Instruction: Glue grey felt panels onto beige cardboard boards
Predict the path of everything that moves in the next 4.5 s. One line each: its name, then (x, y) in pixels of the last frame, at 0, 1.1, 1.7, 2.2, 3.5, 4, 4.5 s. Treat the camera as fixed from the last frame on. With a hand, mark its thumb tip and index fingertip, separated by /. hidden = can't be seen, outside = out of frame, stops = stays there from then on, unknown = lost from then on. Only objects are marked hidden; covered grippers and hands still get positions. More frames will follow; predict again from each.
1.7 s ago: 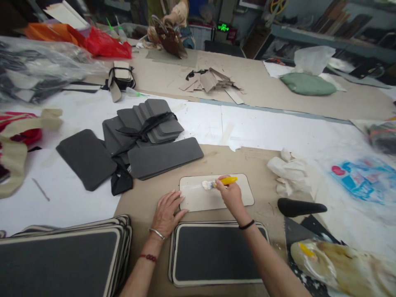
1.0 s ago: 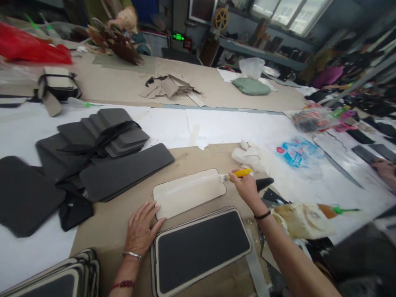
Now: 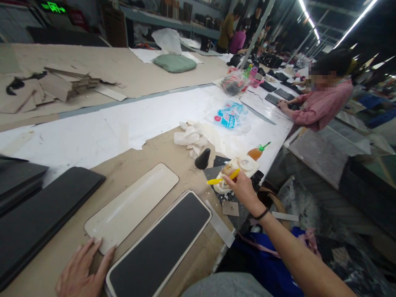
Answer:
yellow-handled glue brush: (230, 177) (236, 184) (206, 183) (175, 183) (160, 172) (146, 197) (130, 211)
right hand: (225, 174)/(229, 177) (232, 184)/(232, 185) unknown

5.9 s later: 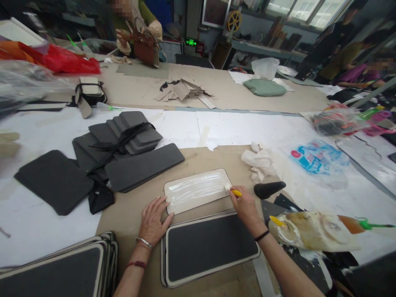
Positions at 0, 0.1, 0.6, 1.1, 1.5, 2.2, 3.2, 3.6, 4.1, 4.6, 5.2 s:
yellow-handled glue brush: (234, 191) (226, 196) (191, 194) (221, 176) (234, 185) (192, 199) (238, 172) (187, 152) (175, 155) (220, 163) (232, 183)
grey felt panel: (145, 166) (145, 166) (145, 166) (145, 166) (145, 166) (145, 166) (145, 166) (145, 166) (145, 166) (166, 174) (197, 188)
left hand: (170, 214)/(169, 205) (170, 214)/(168, 205) (169, 214)/(168, 205) (170, 214)/(169, 204) (170, 214)/(169, 205) (170, 215)/(169, 204) (170, 215)/(168, 204) (152, 193)/(149, 187) (151, 186)/(145, 176) (124, 192)/(126, 193) (167, 194)/(165, 201)
right hand: (228, 190)/(228, 192) (221, 193)/(222, 196) (184, 192)/(188, 192) (217, 174)/(217, 176) (229, 182)/(230, 184) (187, 196)/(189, 197) (232, 168)/(233, 171) (183, 154)/(185, 156) (177, 156)/(177, 156) (206, 167)/(211, 167) (229, 185)/(230, 185)

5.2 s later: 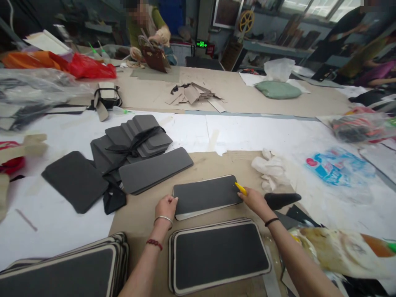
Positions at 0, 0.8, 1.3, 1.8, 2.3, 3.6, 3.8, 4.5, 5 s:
yellow-handled glue brush: (243, 191) (240, 189) (240, 188) (239, 188) (243, 186) (272, 233) (280, 250) (279, 253) (228, 210)
beige cardboard board: (207, 199) (207, 199) (207, 199) (207, 199) (208, 199) (210, 246) (214, 262) (224, 260) (208, 255)
grey felt panel: (207, 195) (208, 196) (207, 198) (207, 198) (208, 199) (210, 246) (214, 261) (224, 260) (208, 255)
right hand: (239, 193)/(240, 193) (238, 193)/(239, 192) (238, 193)/(239, 191) (238, 194)/(238, 191) (239, 188)/(241, 188) (259, 236)/(271, 247) (265, 252)/(278, 266) (265, 253)/(274, 265) (220, 212)/(222, 215)

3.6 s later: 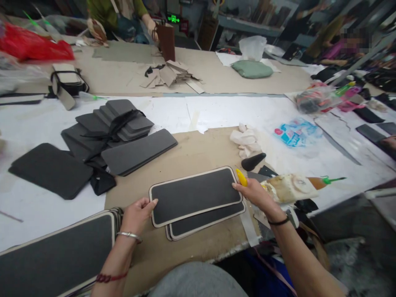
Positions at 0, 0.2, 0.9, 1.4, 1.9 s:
yellow-handled glue brush: (243, 180) (248, 191) (250, 196) (210, 173) (123, 158)
beige cardboard board: (196, 196) (200, 207) (209, 208) (196, 207) hidden
grey felt panel: (196, 196) (200, 207) (209, 208) (196, 207) hidden
left hand: (158, 199)/(148, 211) (163, 207)/(153, 218) (171, 210)/(165, 219) (151, 182)/(143, 175) (142, 184)/(133, 178)
right hand: (234, 184)/(242, 190) (238, 194)/(247, 201) (240, 198)/(246, 205) (204, 175)/(206, 178) (122, 160)/(127, 160)

